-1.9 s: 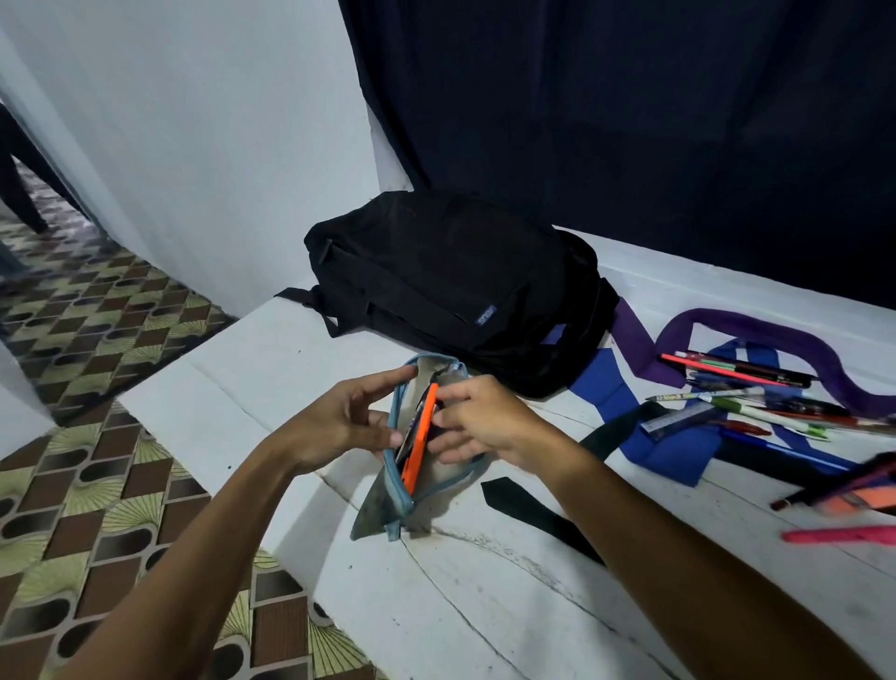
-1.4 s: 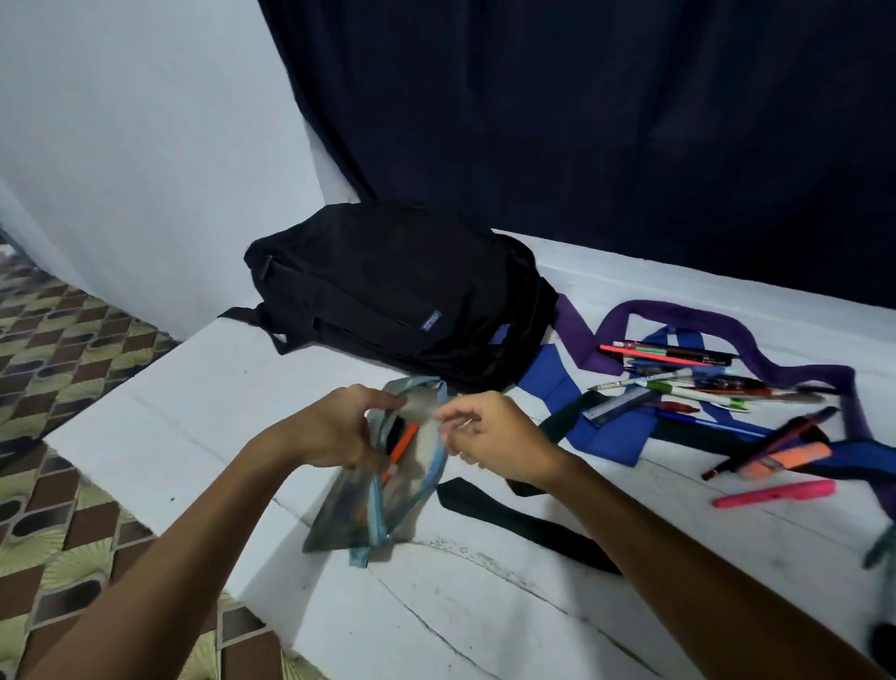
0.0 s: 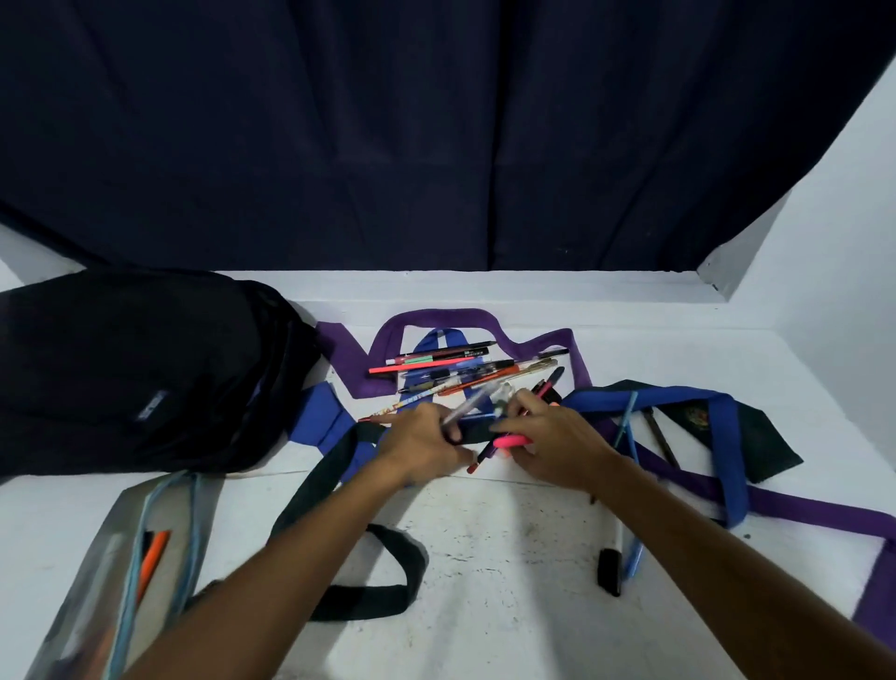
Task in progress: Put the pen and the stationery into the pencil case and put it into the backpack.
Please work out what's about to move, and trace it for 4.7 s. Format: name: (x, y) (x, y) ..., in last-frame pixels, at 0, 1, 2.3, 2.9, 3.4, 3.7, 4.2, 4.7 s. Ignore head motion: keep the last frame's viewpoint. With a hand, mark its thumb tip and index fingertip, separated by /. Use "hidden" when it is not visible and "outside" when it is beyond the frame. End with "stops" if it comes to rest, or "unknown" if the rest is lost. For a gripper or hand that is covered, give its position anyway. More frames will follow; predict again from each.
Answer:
mesh pencil case with blue zipper: (123, 582) (123, 582) (123, 582) (123, 582) (149, 587) (146, 605) (103, 624) (105, 613)
bunch of pink pen and pencils: (512, 432) (532, 358) (445, 347) (401, 359) (248, 487) (201, 556) (105, 586) (63, 605)
clear ruler: (468, 407) (373, 306) (414, 353) (388, 366) (248, 500) (200, 564) (88, 581) hidden
left hand: (474, 457)/(452, 443) (387, 344)/(397, 343) (314, 366)/(390, 379) (310, 369)/(334, 374) (185, 582)/(195, 530) (141, 608)/(126, 530) (60, 655)/(74, 529) (11, 671)/(52, 531)
right hand: (503, 441)/(488, 426) (516, 310)/(510, 309) (425, 308)/(420, 303) (362, 338)/(361, 338) (214, 501)/(214, 479) (179, 536)/(168, 549) (116, 580)/(77, 586) (89, 589)/(73, 582)

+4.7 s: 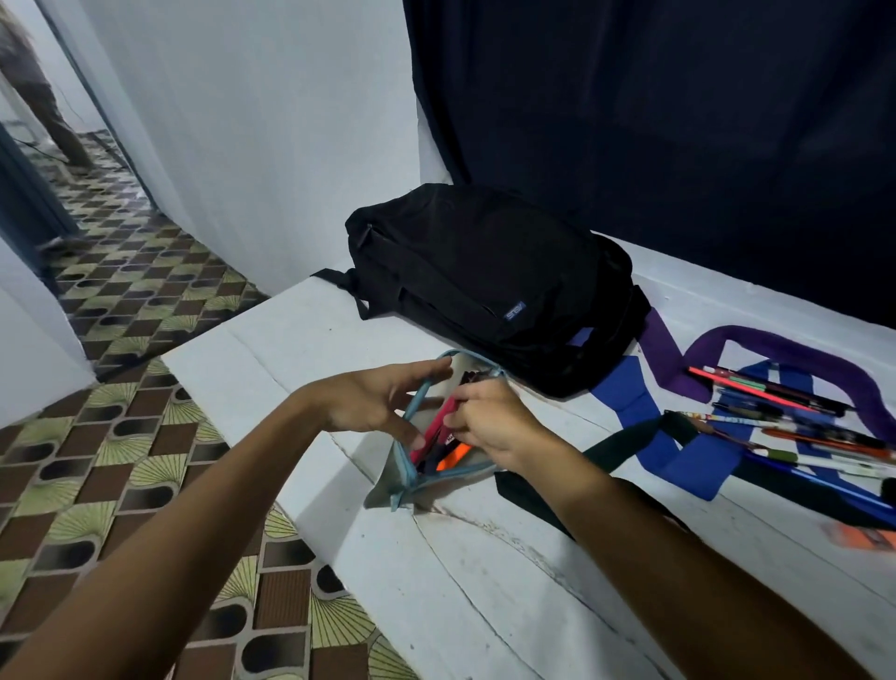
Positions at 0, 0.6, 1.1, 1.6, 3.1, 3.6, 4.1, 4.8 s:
mesh pencil case with blue zipper: (431, 442) (451, 455) (468, 422) (468, 422) (468, 422) (453, 473) (441, 458) (439, 438)
bunch of pink pen and pencils: (440, 423) (482, 415) hidden hidden hidden hidden hidden hidden
orange highlighter: (862, 537) (862, 537) (862, 537) (857, 542) (824, 431) (655, 410) (533, 459) (439, 408)
white and green pen: (819, 461) (819, 461) (819, 461) (840, 443) (807, 375) (626, 403) (505, 453) (456, 405)
left hand: (418, 448)/(448, 370) (493, 430)/(497, 401) (791, 452)/(800, 452) (783, 444)/(784, 439) (788, 407)/(778, 348) (546, 405)/(558, 399) (453, 457)/(493, 392) (415, 438)/(471, 370)
right hand: (453, 423)/(440, 411) (543, 431)/(539, 423) outside (866, 603)/(860, 557) (780, 371)/(770, 377) (616, 373)/(617, 379) (505, 447)/(488, 442) (481, 401)/(468, 397)

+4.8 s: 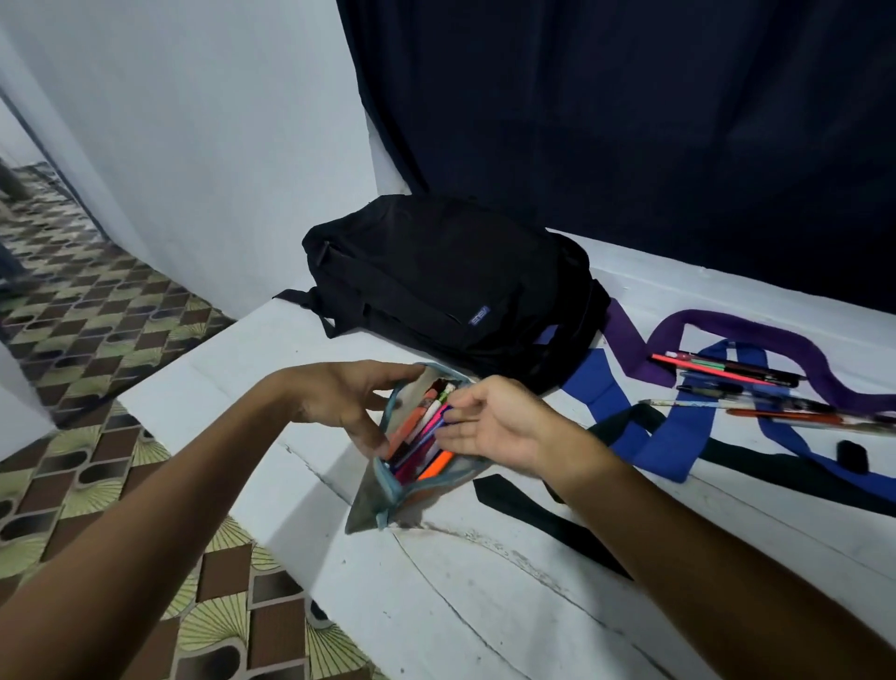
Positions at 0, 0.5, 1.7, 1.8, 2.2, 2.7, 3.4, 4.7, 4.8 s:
mesh pencil case with blue zipper: (414, 451) (482, 447) (482, 447) (482, 447) (482, 447) (482, 447) (482, 447) (442, 480) (433, 477)
green pen with light blue cap: outside outside outside outside outside outside outside (513, 505) (499, 508)
blue pencil: hidden hidden outside outside outside outside outside (532, 485) (518, 489)
white marker with black cap: outside outside outside outside outside outside outside (529, 523) (516, 526)
left hand: (387, 456)/(437, 381) (687, 470)/(678, 442) outside outside outside outside outside (465, 470)/(475, 417) (449, 474)/(467, 422)
right hand: (451, 411)/(438, 408) (806, 458)/(778, 433) outside outside outside outside outside/(884, 482) (505, 492)/(484, 484) (495, 494)/(471, 488)

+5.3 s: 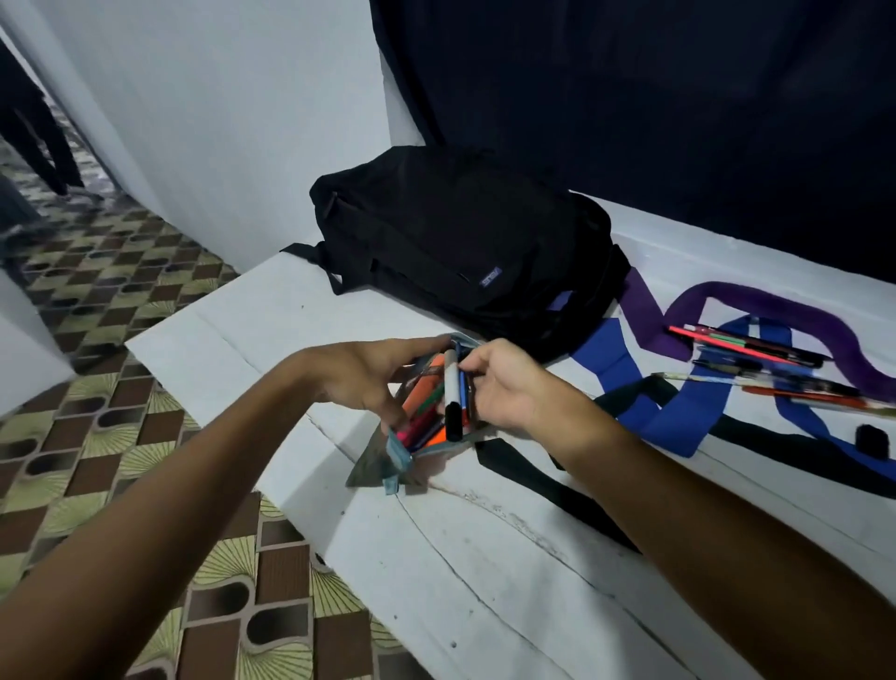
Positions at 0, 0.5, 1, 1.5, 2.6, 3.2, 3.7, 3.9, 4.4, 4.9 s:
mesh pencil case with blue zipper: (417, 423) (410, 417) (610, 375) stops
white marker with black cap: (452, 395) (422, 390) hidden hidden hidden (440, 383) stops
light blue pen: outside outside outside outside outside outside outside outside (830, 422) (746, 392)
red-orange pen: (798, 394) (798, 394) (798, 394) (798, 394) (798, 394) (780, 394) (797, 364) (790, 338) (742, 348) (715, 353)
small black eraser: (872, 442) (872, 442) (872, 442) (872, 442) hidden (737, 375) (747, 314) (739, 315) (716, 319) (690, 323)
left hand: (403, 435)/(457, 352) (389, 424)/(445, 349) (551, 385)/(548, 366) (877, 442)/(888, 457) (824, 360)/(829, 365) (750, 384)/(741, 383) (778, 326)/(793, 329) (794, 280)/(814, 290) (792, 292)/(804, 295) (713, 272)/(727, 297)
right hand: (461, 375)/(447, 365) (458, 368)/(439, 369) (624, 407)/(609, 402) outside outside (872, 413)/(855, 401) outside outside (819, 355)/(831, 358) (721, 343)/(720, 346)

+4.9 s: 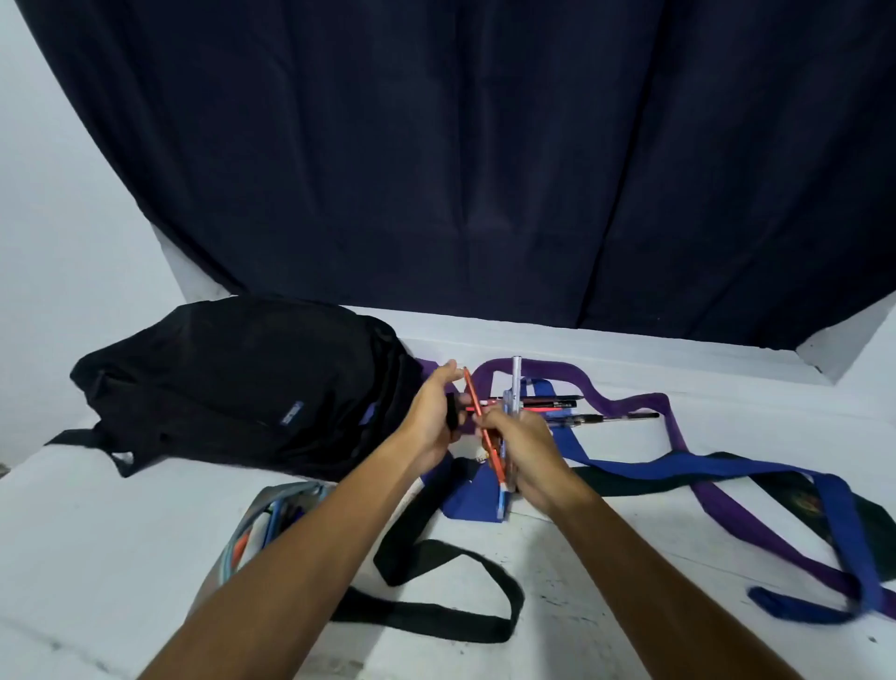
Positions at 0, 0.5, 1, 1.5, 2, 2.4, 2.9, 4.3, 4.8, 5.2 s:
mesh pencil case with blue zipper: (259, 533) (259, 533) (243, 609) (239, 604) (235, 595) (225, 597) (225, 598) (206, 597) stops
light blue pen: (505, 456) (474, 471) (390, 498) (282, 604) (241, 555) (210, 579) (185, 588) (182, 571) (179, 584) (179, 584)
red-orange pen: (484, 428) (483, 428) (413, 468) (297, 581) (242, 545) hidden hidden hidden (263, 558) (256, 532)
small black eraser: (452, 412) (424, 435) (395, 458) (336, 502) (270, 552) (211, 597) stops
left hand: (457, 367)/(471, 384) (403, 359)/(457, 369) (310, 500)/(325, 492) (211, 613)/(269, 486) (202, 615)/(256, 492) (185, 608)/(245, 489) (184, 611)/(244, 491) (166, 618)/(235, 490) (176, 603)/(236, 496) (169, 611)/(234, 493)
right hand: (479, 421)/(478, 425) (437, 430)/(444, 427) (387, 452)/(376, 438) (279, 574)/(253, 581) (268, 530)/(240, 522) (247, 535)/(242, 522) (225, 549)/(230, 553) (224, 549)/(222, 542) (235, 527)/(237, 532) (235, 517)/(227, 543)

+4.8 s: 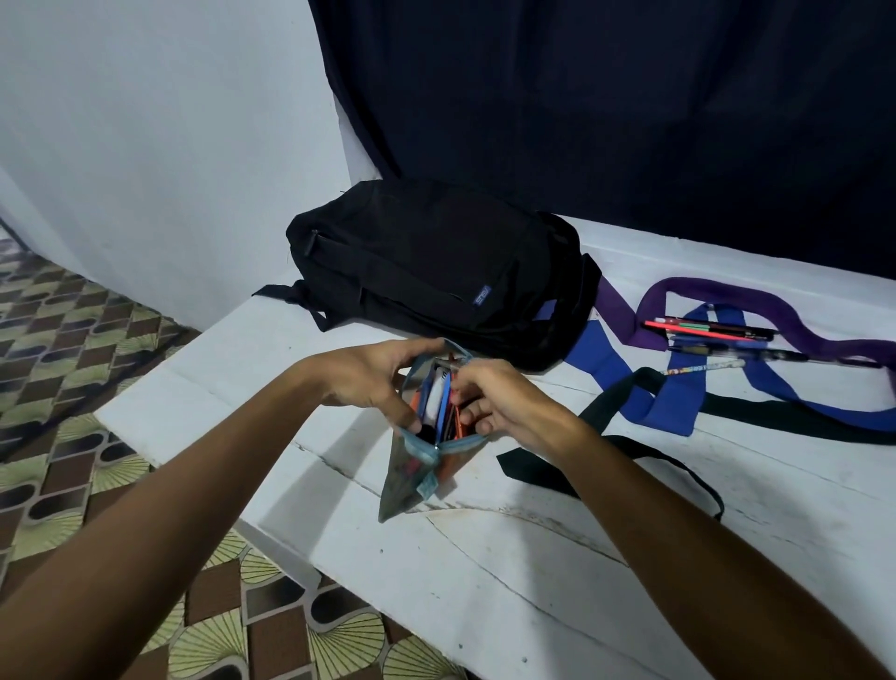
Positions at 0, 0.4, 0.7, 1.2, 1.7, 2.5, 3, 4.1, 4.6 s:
mesh pencil case with blue zipper: (428, 435) (426, 436) (425, 437) (440, 403) stops
red-orange pen: (458, 418) (453, 395) (454, 420) (466, 406) stops
bunch of clear and black pens: (739, 353) (739, 353) (739, 353) (739, 353) (739, 353) (745, 342) (740, 349) (753, 316) (705, 279)
left hand: (415, 433)/(451, 358) (410, 438)/(446, 355) (408, 436)/(446, 354) (489, 378)/(492, 364) (697, 362)/(706, 361) (715, 317)/(720, 318) (710, 346)/(710, 346) (762, 344)/(731, 282) (604, 272)/(635, 293)
right hand: (451, 384)/(448, 389) (449, 376)/(445, 396) (438, 377)/(434, 393) (556, 374)/(540, 367) (854, 392)/(835, 385) (841, 341)/(833, 332) (796, 347)/(786, 345) (740, 288)/(746, 298) (713, 239)/(706, 240)

